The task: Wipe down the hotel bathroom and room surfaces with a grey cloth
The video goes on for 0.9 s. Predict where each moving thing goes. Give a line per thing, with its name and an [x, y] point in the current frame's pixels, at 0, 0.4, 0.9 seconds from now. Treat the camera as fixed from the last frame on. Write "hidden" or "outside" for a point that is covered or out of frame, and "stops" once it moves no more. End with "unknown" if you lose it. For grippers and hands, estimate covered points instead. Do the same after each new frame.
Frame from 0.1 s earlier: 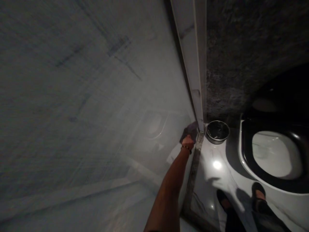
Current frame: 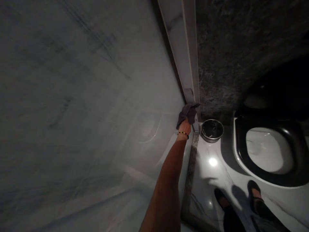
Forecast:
dark grey cleaning cloth: [187, 115] [187, 126] [187, 143]

